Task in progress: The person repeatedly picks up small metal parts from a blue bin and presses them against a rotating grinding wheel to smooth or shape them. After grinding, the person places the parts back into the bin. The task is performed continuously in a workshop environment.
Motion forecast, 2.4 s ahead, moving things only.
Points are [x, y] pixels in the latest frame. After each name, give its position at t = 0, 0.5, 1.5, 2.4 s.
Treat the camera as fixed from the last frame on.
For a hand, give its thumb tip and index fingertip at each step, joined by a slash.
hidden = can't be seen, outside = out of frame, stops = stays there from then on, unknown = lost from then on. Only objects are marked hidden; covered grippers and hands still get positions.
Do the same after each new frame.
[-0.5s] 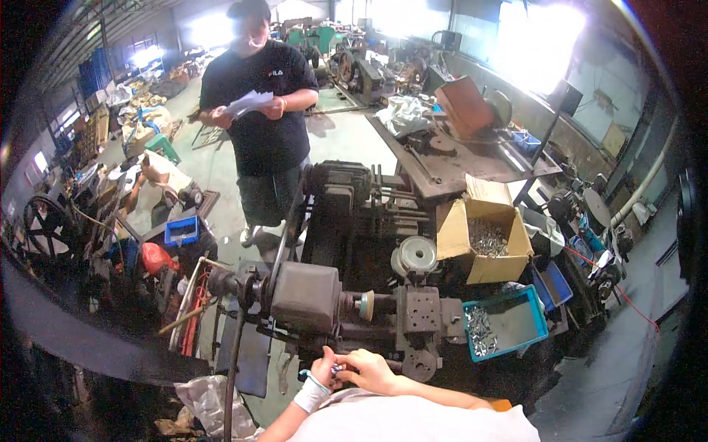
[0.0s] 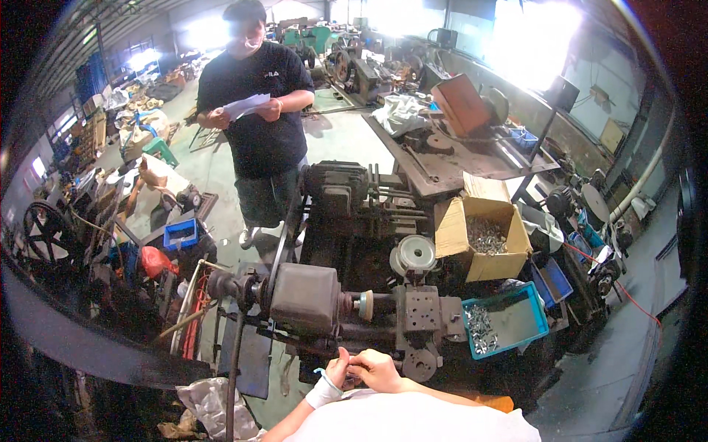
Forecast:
left hand: [340, 348]/[361, 362] [342, 350]/[355, 364] [353, 364]/[353, 364] [356, 365]/[354, 365]
right hand: [352, 367]/[353, 361] [367, 354]/[366, 354] [360, 356]/[358, 354] [361, 357]/[360, 356]

